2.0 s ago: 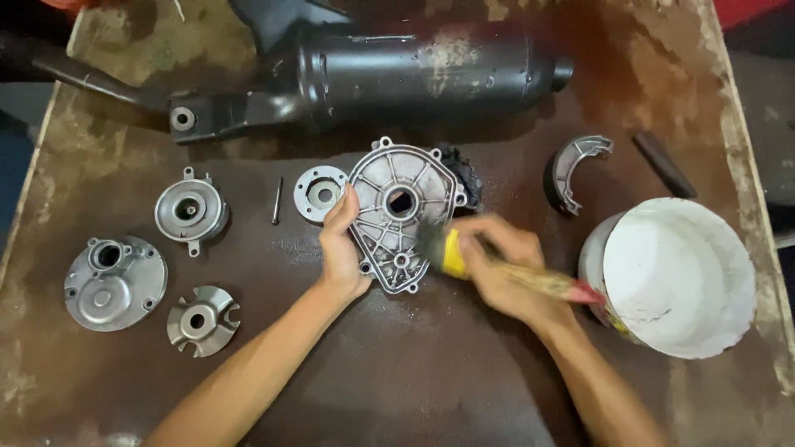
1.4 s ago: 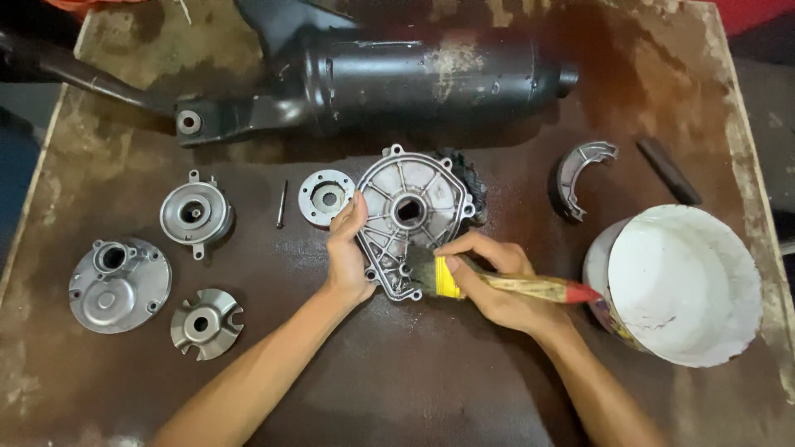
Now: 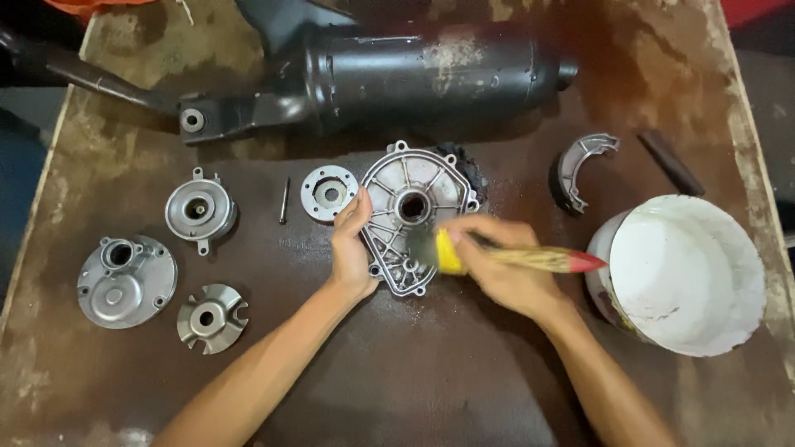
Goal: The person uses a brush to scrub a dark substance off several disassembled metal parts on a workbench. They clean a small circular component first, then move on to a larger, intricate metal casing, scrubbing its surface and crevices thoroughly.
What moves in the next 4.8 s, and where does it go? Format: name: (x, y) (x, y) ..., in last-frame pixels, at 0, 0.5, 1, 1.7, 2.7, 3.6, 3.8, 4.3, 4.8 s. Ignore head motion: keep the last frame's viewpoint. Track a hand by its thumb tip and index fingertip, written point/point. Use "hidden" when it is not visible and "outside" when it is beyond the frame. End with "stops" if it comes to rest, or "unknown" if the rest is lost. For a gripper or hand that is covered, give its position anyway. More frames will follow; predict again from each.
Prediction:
ribbed silver metal casing cover: (414, 220) (414, 224) (414, 224) (415, 223) (418, 230) (422, 232) stops
yellow paintbrush with red-tipped handle: (503, 256) (503, 269) (509, 266) (515, 246) (516, 303) (780, 275) (523, 277) (465, 262) (491, 237)
left hand: (359, 188)/(392, 187) (364, 190)/(396, 196) (366, 190)/(391, 192) (370, 192)/(402, 198) (365, 192)/(402, 194) (372, 198)/(404, 197) (374, 198)/(407, 199) (382, 198)/(409, 203) (383, 203)/(414, 208)
right hand: (453, 238)/(444, 227) (455, 252)/(445, 244) (467, 237)/(462, 226) (476, 210)/(468, 201) (463, 276)/(453, 260) (766, 217)/(747, 213) (464, 247)/(457, 230) (419, 230)/(410, 215) (453, 193)/(448, 179)

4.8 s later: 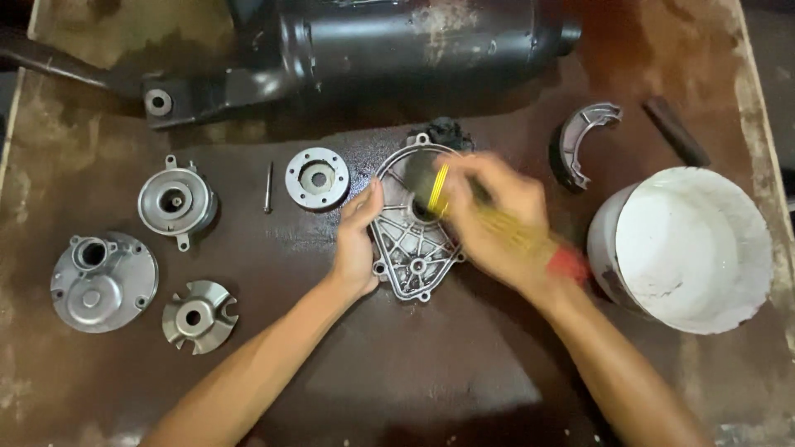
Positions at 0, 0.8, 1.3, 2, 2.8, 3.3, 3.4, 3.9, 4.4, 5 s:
ribbed silver metal casing cover: (420, 220) (409, 210) stops
yellow paintbrush with red-tipped handle: (491, 221) (522, 244) (515, 249) (534, 228) (525, 228) (534, 237) (522, 241) (525, 237) (526, 238) (515, 232)
left hand: (374, 187)/(406, 191) (356, 182)/(392, 181) (347, 177)/(376, 173) (347, 177)/(385, 174) stops
right hand: (449, 175)/(443, 159) (486, 208)/(476, 212) (471, 218)/(465, 211) (501, 188)/(490, 182) (495, 187)/(489, 181) (490, 203)/(487, 208) (484, 202)/(484, 201) (491, 197)/(489, 191) (482, 204)/(479, 203) (483, 196)/(482, 191)

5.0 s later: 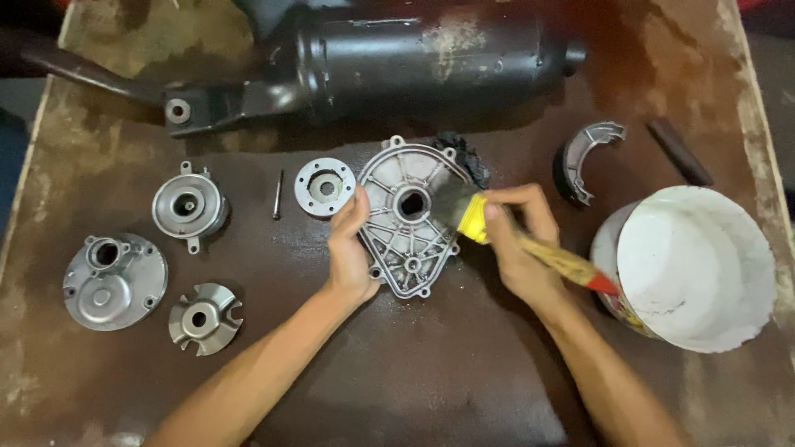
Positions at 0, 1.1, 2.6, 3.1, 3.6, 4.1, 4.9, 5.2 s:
yellow paintbrush with red-tipped handle: (522, 243) (529, 230) (509, 258) (518, 251) (527, 239) (529, 238) (541, 230) (535, 230)
right hand: (490, 208)/(490, 203) (494, 196)/(490, 194) (463, 242)/(458, 238) (475, 226)/(471, 226) (496, 207)/(490, 207) (497, 206)/(492, 202) (514, 195)/(509, 187) (510, 198)/(504, 191)

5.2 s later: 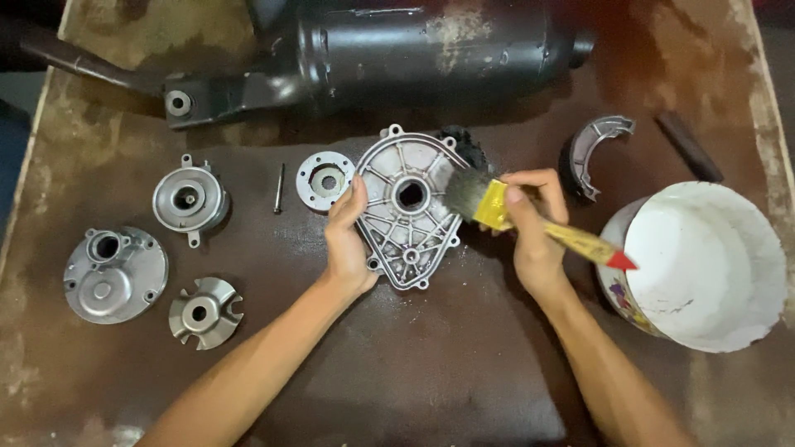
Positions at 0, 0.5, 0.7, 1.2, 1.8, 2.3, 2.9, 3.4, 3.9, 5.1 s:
yellow paintbrush with red-tipped handle: (538, 225) (533, 230) (509, 247) (510, 253) (502, 246) (516, 244) (511, 246) (515, 248) (512, 250) (504, 250)
right hand: (512, 193)/(506, 186) (497, 199)/(495, 197) (464, 231)/(463, 230) (460, 237)/(464, 232) (458, 233)/(464, 222) (471, 224)/(476, 219) (462, 236)/(467, 234) (465, 231)/(471, 233) (466, 226)/(471, 224) (457, 240)/(459, 234)

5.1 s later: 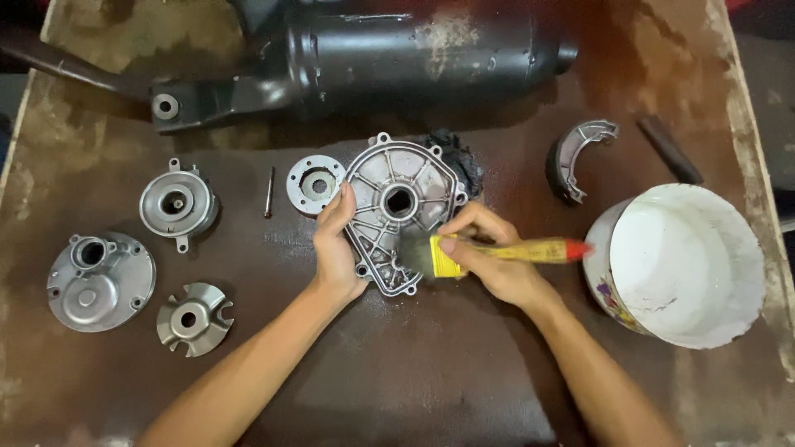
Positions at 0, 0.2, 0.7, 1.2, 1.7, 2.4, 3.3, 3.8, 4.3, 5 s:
ribbed silver metal casing cover: (399, 215) (397, 211) (422, 237) (417, 230) (417, 224) (417, 224) (415, 222) stops
yellow paintbrush with red-tipped handle: (492, 253) (497, 253) (492, 214) (469, 237) (479, 220) (464, 219) (476, 208) (481, 226) (486, 209) (462, 227)
left hand: (345, 182)/(379, 176) (343, 180)/(380, 174) (374, 193)/(397, 197) (367, 188)/(400, 191) (366, 187)/(397, 191) (364, 185)/(398, 192) (361, 189)/(396, 190) (361, 189)/(387, 190) (363, 184)/(397, 187) (356, 190)/(388, 191)
right hand: (445, 244)/(448, 238) (451, 229)/(454, 222) (434, 181)/(438, 163) (411, 246)/(401, 229) (423, 191)/(426, 188) (408, 223)/(404, 228) (418, 201)/(415, 203) (418, 212)/(415, 206) (431, 169)/(429, 166) (403, 227)/(399, 225)

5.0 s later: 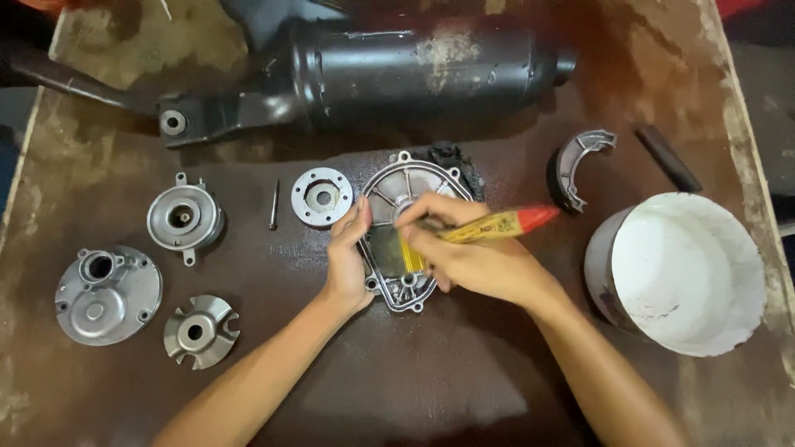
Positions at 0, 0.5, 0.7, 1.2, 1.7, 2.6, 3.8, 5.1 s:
ribbed silver metal casing cover: (411, 231) (410, 229) (411, 229) (412, 228) (408, 225) (394, 217) (396, 224) (397, 218)
yellow paintbrush with red-tipped handle: (462, 236) (485, 231) (489, 226) (471, 243) (482, 247) (499, 237) (499, 247) (505, 230)
left hand: (358, 200)/(389, 201) (360, 198)/(396, 202) (362, 195)/(395, 195) (358, 197)/(389, 191) (352, 194)/(387, 187) (333, 188)/(369, 176) (340, 188)/(381, 182) (343, 188)/(379, 179)
right hand: (405, 237)/(400, 235) (431, 204)/(428, 195) (435, 196)/(429, 193) (412, 240)/(404, 239) (427, 246)/(415, 240) (444, 230)/(434, 226) (437, 245)/(425, 239) (453, 210)/(448, 201)

